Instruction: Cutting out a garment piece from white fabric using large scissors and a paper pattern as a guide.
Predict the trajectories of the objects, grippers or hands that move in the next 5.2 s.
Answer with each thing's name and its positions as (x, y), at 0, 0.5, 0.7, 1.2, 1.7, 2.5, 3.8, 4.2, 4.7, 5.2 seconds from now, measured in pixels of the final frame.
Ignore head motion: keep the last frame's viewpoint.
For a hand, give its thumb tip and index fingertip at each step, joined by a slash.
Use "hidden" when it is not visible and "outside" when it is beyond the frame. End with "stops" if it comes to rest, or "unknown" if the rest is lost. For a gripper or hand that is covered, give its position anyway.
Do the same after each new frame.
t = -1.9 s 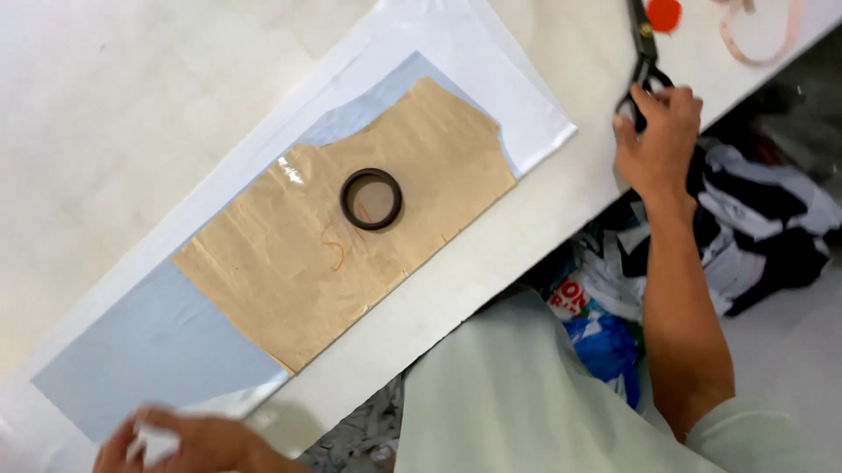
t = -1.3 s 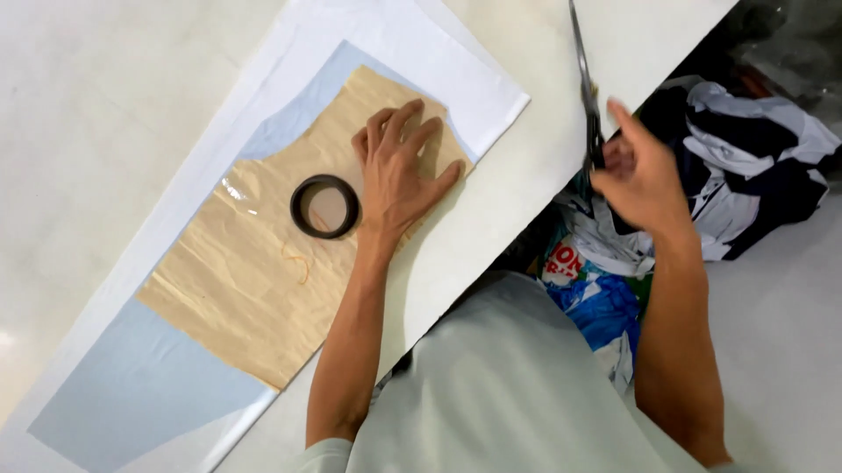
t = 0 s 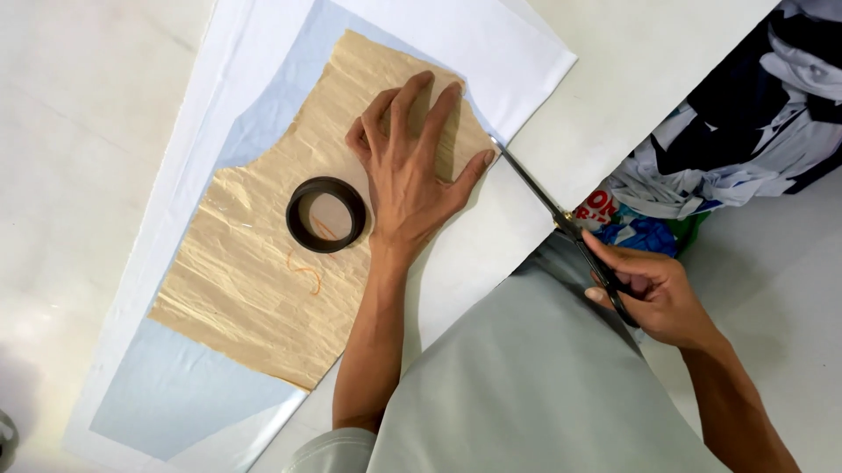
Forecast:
large black scissors: (568, 226) (561, 223) (561, 222) (554, 215) (540, 210) (521, 198) (513, 183) (513, 176) (511, 169) (542, 168)
right hand: (589, 295)/(588, 234) (582, 294)/(584, 229) (582, 296)/(583, 229) (568, 292)/(574, 228) (550, 294)/(562, 230) (517, 284)/(541, 222) (506, 271)/(529, 208) (503, 263)/(525, 203) (502, 249)/(518, 191) (568, 237)/(555, 177)

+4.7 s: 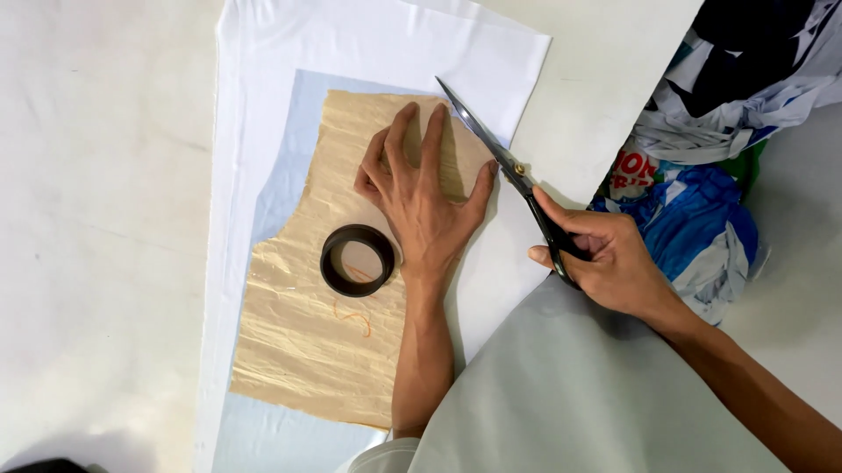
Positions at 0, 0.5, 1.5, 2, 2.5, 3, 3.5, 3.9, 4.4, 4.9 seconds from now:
large black scissors: (514, 175) (547, 163) (565, 109) (556, 107) (542, 104) (534, 101) (506, 102) (505, 97) (489, 95) (474, 95)
left hand: (493, 160)/(444, 110) (487, 156)/(439, 115) (432, 112)/(371, 107) (439, 108)/(370, 108) (441, 108)/(369, 105) (441, 106)/(368, 105) (441, 108)/(365, 108) (445, 110)/(363, 102) (445, 110)/(358, 101) (444, 109)/(353, 101)
right hand: (532, 253)/(531, 191) (594, 224)/(565, 167) (656, 143)/(597, 100) (644, 144)/(588, 97) (627, 142)/(575, 97) (618, 140)/(566, 96) (592, 143)/(542, 95) (587, 139)/(541, 92) (575, 138)/(527, 91) (555, 135)/(510, 87)

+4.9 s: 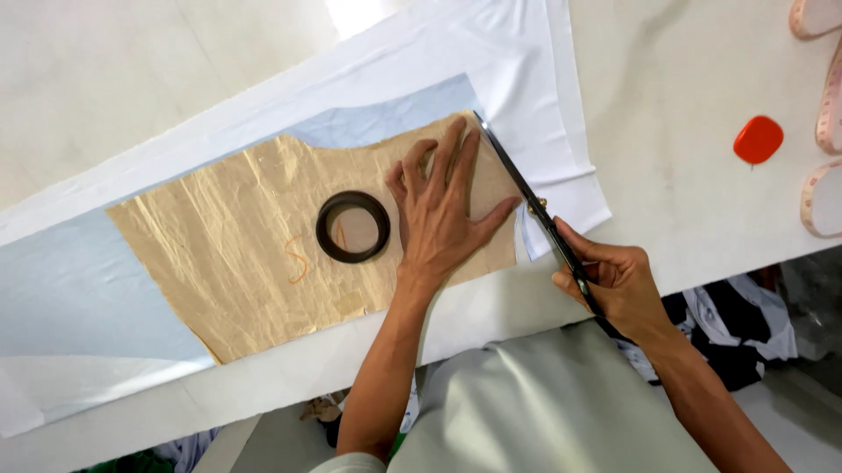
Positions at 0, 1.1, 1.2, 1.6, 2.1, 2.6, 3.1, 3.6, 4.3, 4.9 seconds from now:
large black scissors: (535, 206) (527, 185) (526, 184) (518, 171) (507, 158) (495, 135) (489, 117) (499, 119) (484, 91) (649, 172)
white fabric offcut: (549, 131) (549, 131) (549, 131) (549, 131) (549, 131) (549, 131) (549, 131) (549, 131) (549, 131) (647, 127)
left hand: (519, 199)/(477, 132) (520, 196)/(467, 117) (520, 196)/(462, 116) (520, 197)/(454, 115) (516, 195)/(455, 115) (516, 193)/(455, 113) (514, 192)/(456, 111) (517, 194)/(456, 112) (524, 201)/(460, 116) (636, 235)/(621, 175)
right hand: (554, 280)/(558, 226) (546, 264)/(548, 207) (546, 259)/(546, 205) (537, 244)/(539, 191) (524, 230)/(528, 181) (512, 208)/(512, 154) (510, 186)/(510, 138) (517, 191)/(519, 137) (501, 158)/(502, 105) (664, 238)/(670, 174)

